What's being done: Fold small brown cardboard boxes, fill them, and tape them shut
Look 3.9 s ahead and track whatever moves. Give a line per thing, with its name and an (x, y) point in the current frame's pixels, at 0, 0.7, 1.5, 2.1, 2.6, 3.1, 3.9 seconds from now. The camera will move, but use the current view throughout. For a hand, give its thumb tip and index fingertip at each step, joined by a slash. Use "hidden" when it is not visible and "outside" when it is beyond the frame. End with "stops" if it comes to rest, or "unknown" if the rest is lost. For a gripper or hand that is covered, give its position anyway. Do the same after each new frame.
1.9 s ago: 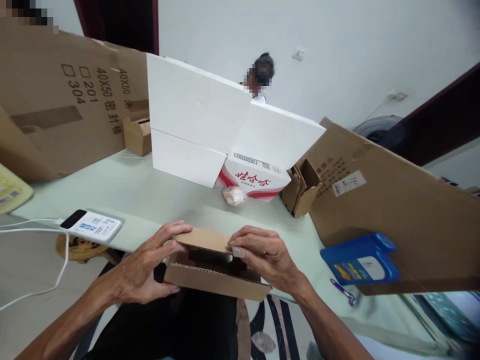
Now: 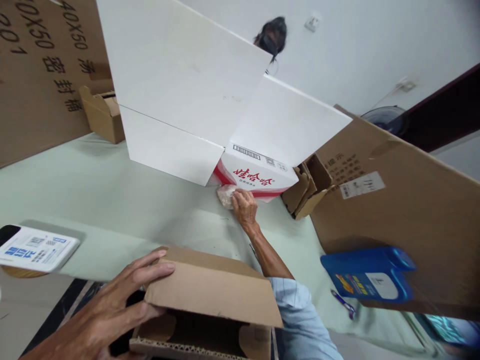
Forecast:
small brown cardboard box: (210, 310) (210, 314) outside (216, 349) outside outside outside
left hand: (143, 327)/(160, 314) (142, 323)/(162, 311) (156, 345)/(176, 268) (175, 288)/(191, 259) (163, 312)/(183, 263) outside/(145, 257) (130, 344)/(138, 257)
right hand: (233, 195)/(230, 194) (224, 204)/(224, 195) (272, 226)/(262, 220) (227, 357)/(225, 296) outside/(270, 326) outside/(269, 311) (268, 356)/(262, 359)

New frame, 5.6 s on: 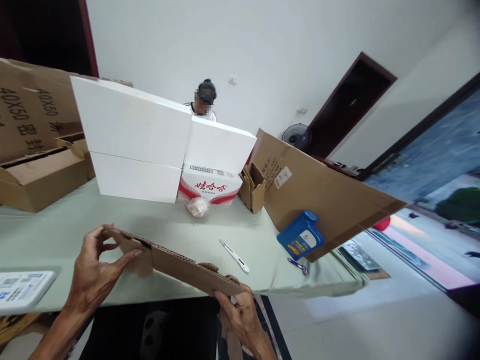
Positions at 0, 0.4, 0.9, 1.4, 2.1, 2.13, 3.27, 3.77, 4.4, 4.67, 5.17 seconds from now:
small brown cardboard box: (176, 266) (304, 191) (276, 190) (255, 193) (257, 189) stops
small brown cardboard box: (41, 177) (41, 177) (41, 177) (41, 177) (41, 177) (41, 177) (41, 177) (54, 170) (72, 204) (124, 222) (159, 249)
left hand: (137, 244)/(114, 228) (138, 262)/(136, 256) (145, 271)/(143, 266) (142, 273)/(143, 270) (143, 266)/(143, 266) (143, 266)/(143, 266) (64, 185)/(33, 172) (36, 180)/(32, 174) (12, 220)/(16, 213) (57, 243)/(57, 240) (89, 272)/(81, 278)

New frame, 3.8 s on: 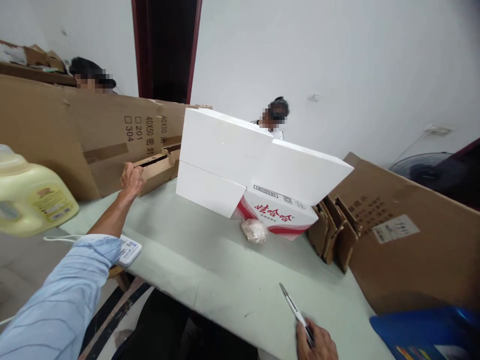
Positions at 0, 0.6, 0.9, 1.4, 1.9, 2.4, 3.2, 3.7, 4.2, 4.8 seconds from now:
small brown cardboard box: (154, 172) (158, 200) (187, 227) (212, 266) (208, 272) (214, 275) (224, 262) (225, 286) (227, 275) (213, 269)
left hand: (146, 178)/(145, 174) (132, 204)/(134, 199) (150, 232)/(149, 229) (164, 267)/(158, 269) (167, 244)/(161, 250) unknown
right hand: (300, 325)/(301, 320) (298, 324)/(301, 318) (298, 324)/(300, 317) (272, 279)/(265, 264) (248, 303)/(244, 281) (271, 300)/(250, 297) (246, 305)/(249, 301) (258, 327)/(265, 307) (280, 311)/(278, 293) (301, 331)/(299, 328)

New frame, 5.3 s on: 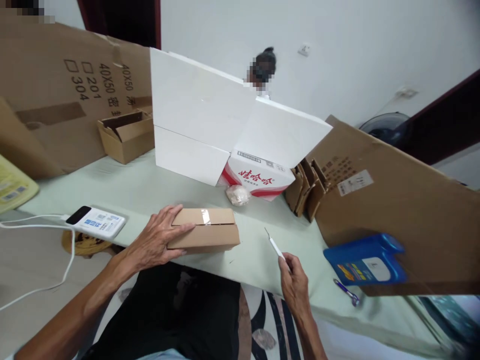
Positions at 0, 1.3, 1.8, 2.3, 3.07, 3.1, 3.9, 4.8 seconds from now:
white utility knife: (277, 250) (227, 225) (256, 247) (258, 257) stops
left hand: (179, 246)/(193, 225) (178, 248)/(194, 226) (189, 250)/(198, 223) (184, 252)/(196, 225) (184, 252)/(199, 228) (183, 252)/(199, 228) (180, 248)/(198, 229) (183, 248)/(200, 230)
right hand: (280, 257)/(276, 257) (245, 229)/(246, 232) (264, 251)/(263, 252) (226, 233)/(223, 235) (205, 243)/(202, 233) (207, 241)/(204, 232) (212, 237)/(211, 234) (216, 234)/(212, 229)

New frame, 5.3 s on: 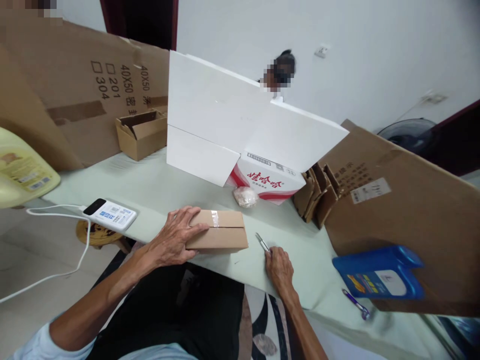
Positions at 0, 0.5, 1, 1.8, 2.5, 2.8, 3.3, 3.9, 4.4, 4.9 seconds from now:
white utility knife: (265, 246) (236, 237) (229, 234) (240, 233) (238, 231) (232, 232) (229, 230) (269, 244) (284, 260) (284, 260)
left hand: (190, 247)/(208, 229) (189, 249)/(207, 229) (189, 250)/(206, 229) (191, 249)/(203, 228) (191, 250)/(203, 228) (193, 250)/(204, 227) (193, 250)/(204, 227) (196, 252)/(208, 229) (201, 240)/(208, 220) (201, 225)/(204, 227)
right hand: (267, 247)/(268, 255) (245, 238)/(247, 252) (241, 233)/(243, 246) (247, 235)/(242, 235) (244, 233)/(239, 232) (241, 235)/(236, 234) (242, 231)/(236, 233) (275, 245)/(269, 242) (247, 232)/(240, 227) (231, 235)/(224, 230)

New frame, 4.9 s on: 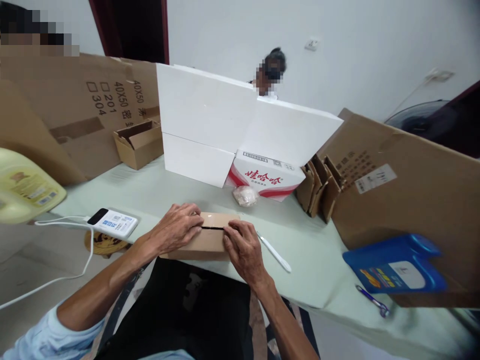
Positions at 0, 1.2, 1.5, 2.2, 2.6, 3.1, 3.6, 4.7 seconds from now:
strip of clear tape: (210, 218) (212, 219) (214, 216) (201, 204) (210, 238) (210, 236) hidden hidden
left hand: (198, 226)/(202, 228) (209, 223)/(208, 229) (211, 217)/(208, 221) (201, 196)/(196, 202) (210, 234)/(209, 244) (203, 230)/(209, 232) (210, 232)/(211, 236) (212, 232)/(209, 241)

